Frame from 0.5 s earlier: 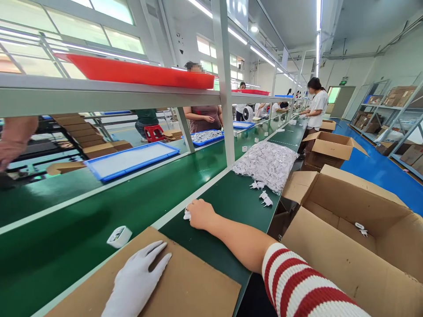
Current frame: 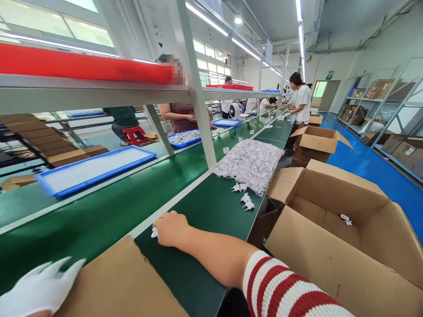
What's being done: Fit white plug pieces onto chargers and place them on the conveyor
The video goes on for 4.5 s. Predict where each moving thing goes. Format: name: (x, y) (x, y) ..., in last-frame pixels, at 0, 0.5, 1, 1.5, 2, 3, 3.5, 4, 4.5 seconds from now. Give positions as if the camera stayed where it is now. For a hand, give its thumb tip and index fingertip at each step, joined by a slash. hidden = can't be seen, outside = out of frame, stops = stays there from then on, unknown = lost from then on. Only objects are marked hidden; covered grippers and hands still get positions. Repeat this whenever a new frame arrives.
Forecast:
white charger body: (104, 243) (70, 276) (81, 310) outside outside outside hidden hidden hidden
white two-pin plug piece: (155, 232) (124, 273) outside outside outside outside hidden hidden hidden
right hand: (159, 235)/(159, 228) (145, 264)/(131, 273) (104, 280)/(116, 266) (109, 279)/(98, 287) (130, 269)/(120, 281) (104, 316)/(105, 277) (124, 290)/(124, 271) (124, 286)/(123, 264) (126, 286)/(132, 276)

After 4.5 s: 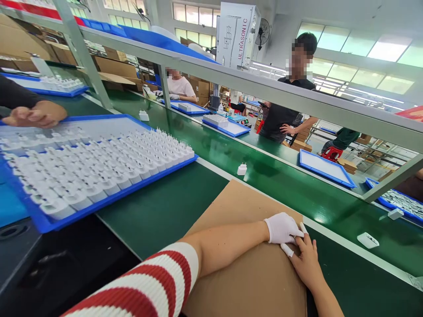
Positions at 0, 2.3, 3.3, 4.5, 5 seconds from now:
white charger body: (368, 240) (368, 240) (368, 240) (368, 240) (281, 190)
right hand: (286, 243)/(286, 240) (299, 241)/(299, 228) outside outside/(421, 307) (344, 255)/(344, 238)

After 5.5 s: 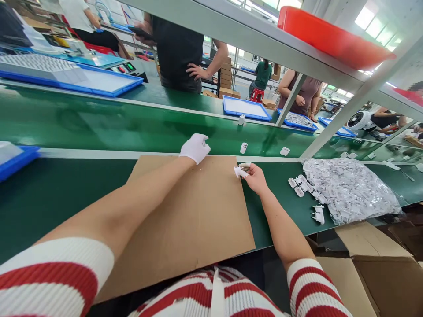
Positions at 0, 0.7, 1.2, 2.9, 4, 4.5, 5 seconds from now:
white charger body: (203, 153) (223, 175) (212, 171) (134, 140) stops
white charger body: (244, 148) (244, 148) (244, 148) (195, 142) (225, 175) stops
white two-pin plug piece: (240, 172) (239, 174) (221, 172) (130, 135) stops
white two-pin plug piece: hidden hidden hidden (276, 179) (233, 174) stops
left hand: (206, 148)/(207, 140) (227, 178)/(227, 172) (234, 179)/(235, 174) (197, 149)/(198, 142) (237, 180)/(233, 179) stops
right hand: (238, 173)/(238, 167) (235, 173)/(238, 171) (235, 175)/(230, 175) (277, 179)/(277, 170) (234, 173)/(234, 171) stops

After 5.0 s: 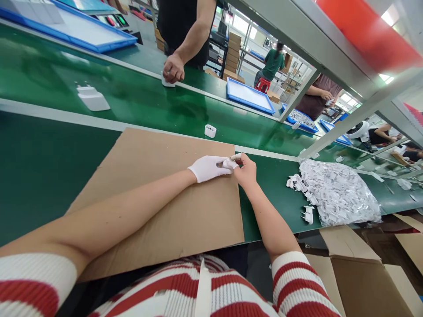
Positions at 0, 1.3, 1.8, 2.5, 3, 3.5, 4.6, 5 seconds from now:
white charger body: (225, 165) (214, 128) (189, 124) stops
white charger body: (210, 131) (210, 131) hidden hidden (221, 165) (217, 164) (216, 165) (220, 166)
white two-pin plug piece: (229, 164) (215, 123) (189, 118) stops
white two-pin plug piece: hidden hidden hidden (265, 166) (238, 170) (219, 162) (217, 164) (223, 164)
left hand: (231, 170)/(230, 167) (220, 134)/(213, 136) unknown
right hand: (232, 164)/(231, 161) (281, 172)/(287, 168) (261, 170)/(261, 167) (245, 162)/(248, 153) (235, 171)/(233, 167) (231, 167)/(222, 160) (233, 169)/(225, 168) (232, 168)/(226, 157)

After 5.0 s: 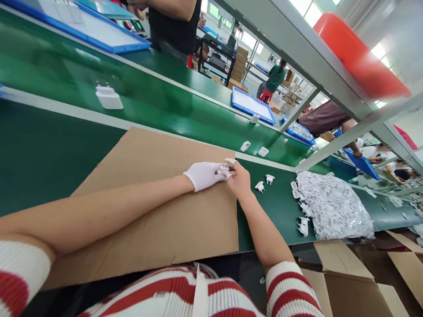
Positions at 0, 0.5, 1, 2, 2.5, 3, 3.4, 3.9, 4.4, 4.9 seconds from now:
white charger body: (221, 172) (191, 150) (136, 110) stops
white charger body: (245, 146) (245, 146) (238, 153) (221, 170) (225, 173) (162, 137) (67, 84) stops
white charger body: (263, 151) (263, 151) (263, 151) (263, 151) (263, 151) (263, 151) (247, 159) (225, 168) stops
white two-pin plug piece: (225, 171) (190, 145) (132, 103) stops
white two-pin plug piece: (260, 186) (256, 183) (248, 178) (226, 171) (229, 173) (211, 148) (194, 125) stops
white two-pin plug piece: (270, 179) (270, 179) (270, 179) (270, 179) (270, 179) (264, 177) (250, 168) (236, 180) (241, 168) (230, 170)
right hand: (231, 174)/(226, 163) (253, 186)/(255, 180) (239, 178)/(239, 173) (229, 171)/(222, 169) (228, 173)/(224, 164) (265, 178)/(267, 172) (245, 169)/(249, 162) (234, 179)/(232, 177) (237, 169)/(238, 165) (237, 176)/(228, 173)

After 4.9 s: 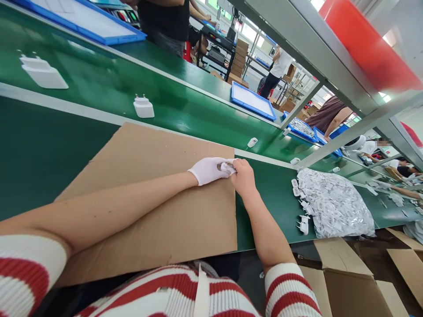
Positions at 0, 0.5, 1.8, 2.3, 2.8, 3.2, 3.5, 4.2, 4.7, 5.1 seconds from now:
white charger body: (223, 167) (224, 167) (220, 164) (219, 158) (197, 137) (174, 114) stops
white charger body: (252, 142) (252, 142) (252, 142) (252, 142) (252, 142) (214, 123) (230, 154) (223, 166) stops
white two-pin plug piece: (229, 167) (231, 169) (228, 162) (226, 157) (199, 131) (175, 109) stops
white two-pin plug piece: hidden hidden hidden (275, 175) (262, 167) (252, 163) (236, 173) (227, 166) stops
left hand: (231, 173)/(228, 171) (228, 173)/(224, 171) (225, 169)/(220, 167) (224, 163)/(218, 162) unknown

